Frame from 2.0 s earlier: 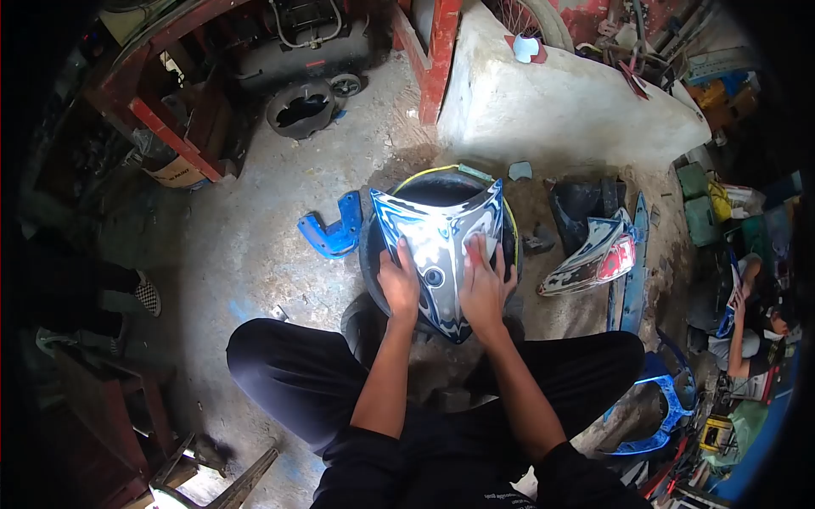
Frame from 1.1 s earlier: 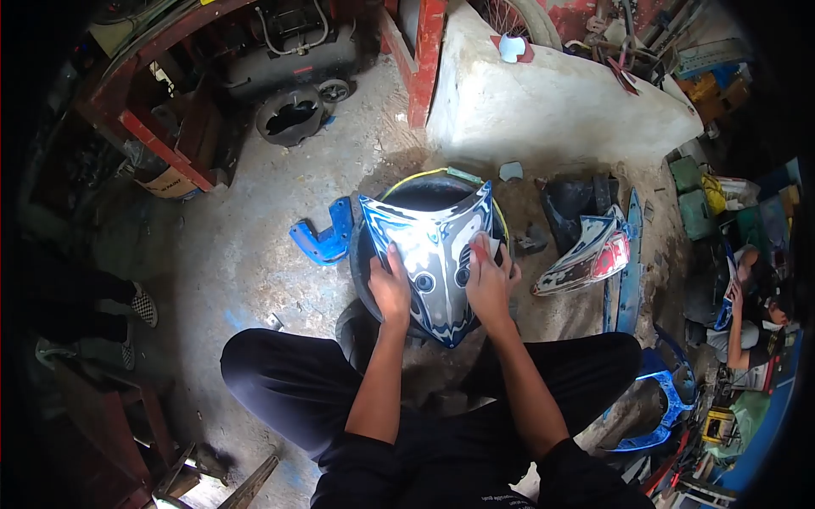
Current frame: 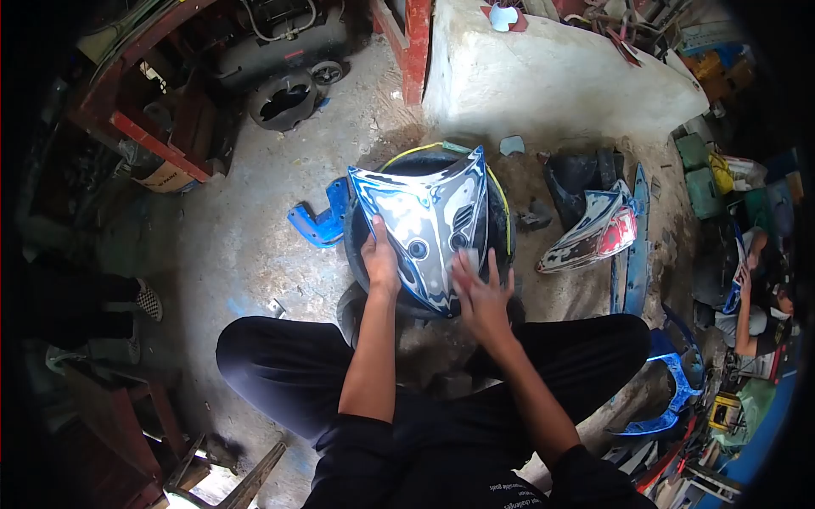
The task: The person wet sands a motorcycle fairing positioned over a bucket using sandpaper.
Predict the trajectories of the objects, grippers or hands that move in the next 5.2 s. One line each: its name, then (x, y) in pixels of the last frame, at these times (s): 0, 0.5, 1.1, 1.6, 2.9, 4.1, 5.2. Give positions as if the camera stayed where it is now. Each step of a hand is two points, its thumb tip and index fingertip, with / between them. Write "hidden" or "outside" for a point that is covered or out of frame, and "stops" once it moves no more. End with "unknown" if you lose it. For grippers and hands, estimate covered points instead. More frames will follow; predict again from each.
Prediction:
blue and grey triangular motorcycle fairing: (428, 223) (428, 220) (425, 220) (426, 220) (389, 203) stops
sandpaper with red sanding block: (463, 263) (458, 313) (447, 305) (457, 314) (463, 217) (415, 189) (370, 181)
left hand: (374, 216)/(392, 218) (374, 214)/(388, 219) (374, 216)/(389, 223) (375, 216)/(392, 224) (352, 206)/(367, 217) (351, 214)/(379, 213) (355, 219)/(378, 209)
right hand: (458, 289)/(454, 262) (451, 336)/(449, 307) (440, 324)/(443, 297) (445, 336)/(450, 306) (476, 208)/(466, 210) (408, 210)/(405, 185) (371, 198)/(364, 175)

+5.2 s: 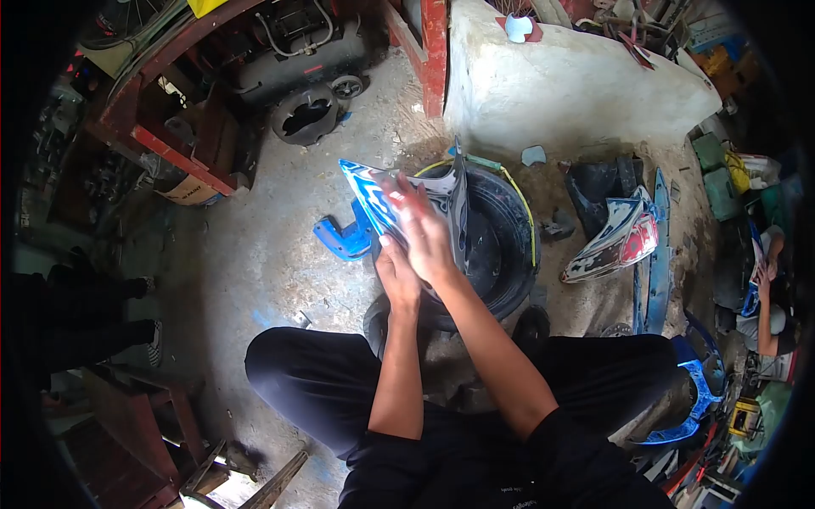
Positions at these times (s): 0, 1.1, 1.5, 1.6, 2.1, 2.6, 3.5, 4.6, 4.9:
blue and grey triangular motorcycle fairing: (414, 214) (422, 221) (423, 212) (421, 212) (419, 215) (453, 232) stops
sandpaper with red sanding block: (399, 197) (471, 239) (453, 250) (462, 249) (501, 250) (496, 271) (478, 316) (484, 289) (479, 279)
left hand: (383, 234)/(405, 224) (394, 232)/(411, 244) (390, 226)/(413, 236) (385, 228)/(409, 238) (369, 233)/(397, 235) (399, 225)/(414, 227) (407, 236)/(427, 242) (407, 243)/(419, 250) (408, 244)/(421, 250)
right hand: (400, 214)/(393, 192) (483, 234)/(469, 239) (441, 263)/(450, 243) (459, 268)/(464, 251) (498, 265)/(501, 247) (486, 288)/(492, 267) (466, 341)/(472, 313) (468, 309)/(479, 281) (465, 305)/(475, 275)

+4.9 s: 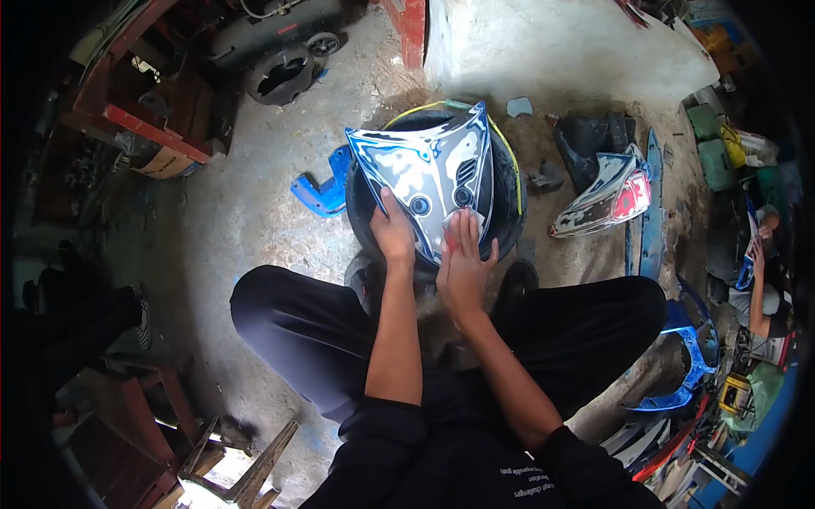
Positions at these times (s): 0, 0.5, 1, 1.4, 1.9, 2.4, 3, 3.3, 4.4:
sandpaper with red sanding block: (461, 227) (447, 270) (460, 258) (464, 239) (464, 262) (475, 252) (462, 264) (466, 268) (471, 234)
right hand: (446, 254)/(456, 221) (440, 294)/(439, 263) (445, 279)/(455, 247) (449, 258)/(461, 226) (453, 286)/(458, 257) (463, 270)/(467, 243) (447, 283)/(454, 256) (449, 281)/(458, 252) (455, 257)/(465, 225)

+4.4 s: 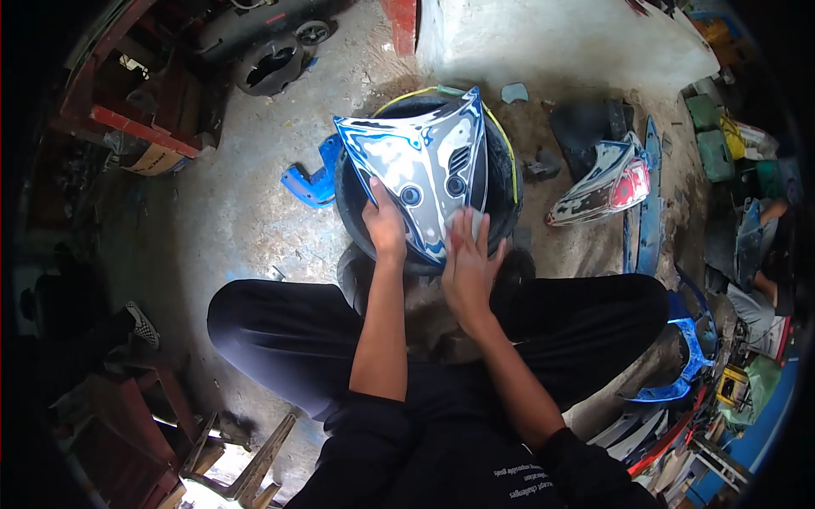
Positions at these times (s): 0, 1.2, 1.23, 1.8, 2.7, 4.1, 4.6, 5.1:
sandpaper with red sanding block: (465, 224) (460, 234) (457, 244) (471, 193) (464, 244) (469, 224) stops
left hand: (371, 179)/(392, 188) (373, 178)/(388, 188) (373, 178)/(387, 188) (372, 178)/(391, 187) (371, 178)/(386, 187) (371, 179)/(380, 185) (371, 181)/(382, 188) (410, 122)/(390, 105)
right hand: (448, 247)/(458, 214) (444, 257)/(455, 223) (445, 256)/(456, 222) (461, 208)/(461, 187) (459, 232)/(459, 209) (464, 229)/(462, 211) (465, 222)/(465, 206) (463, 229)/(461, 206)

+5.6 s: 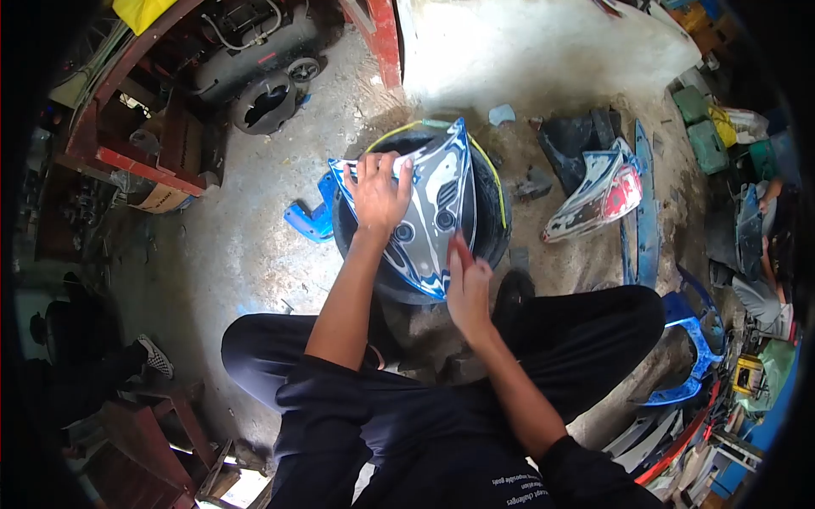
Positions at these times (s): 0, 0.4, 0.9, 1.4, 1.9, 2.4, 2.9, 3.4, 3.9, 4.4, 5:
sandpaper with red sanding block: (461, 251) (459, 233) (458, 240) (463, 264) (458, 247) (455, 248) (455, 251) (461, 237) (466, 196) (446, 210) (440, 238)
right hand: (454, 258)/(453, 236) (456, 245)/(452, 224) (456, 247)/(453, 229) (459, 270)/(457, 248) (453, 253)/(451, 233) (448, 257)/(446, 237) (449, 259)/(453, 233) (455, 243)/(458, 219) (460, 198)/(454, 200) (438, 232)/(444, 202) (434, 255)/(437, 223)

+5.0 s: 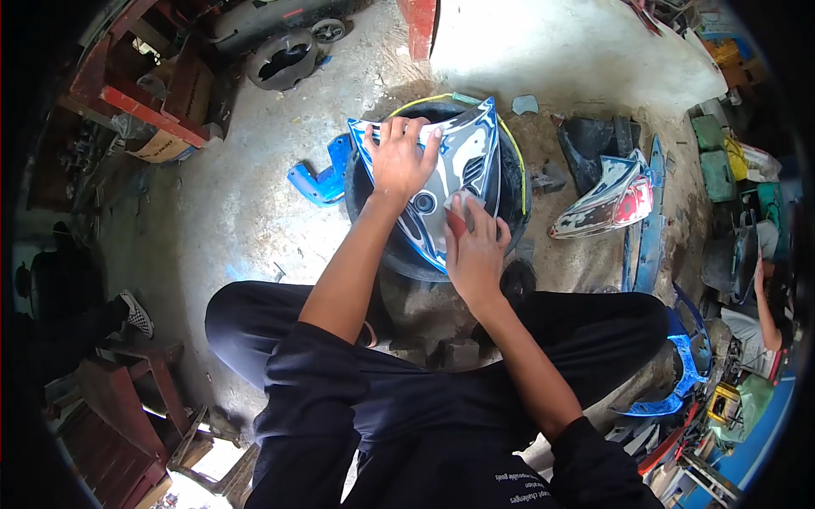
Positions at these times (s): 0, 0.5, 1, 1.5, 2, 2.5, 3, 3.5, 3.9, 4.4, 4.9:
sandpaper with red sanding block: (461, 214) (440, 260) (445, 265) (461, 266) (476, 285) (463, 277) (466, 235) (460, 269) (464, 261) (471, 258) (483, 248)
right hand: (452, 231)/(460, 198) (442, 281)/(441, 258) (457, 287)/(442, 267) (469, 288)/(455, 265) (467, 304)/(466, 279) (454, 299)/(461, 270) (452, 259)/(462, 227) (449, 288)/(458, 258) (453, 281)/(463, 250) (458, 279)/(472, 250) (463, 269)/(484, 242)

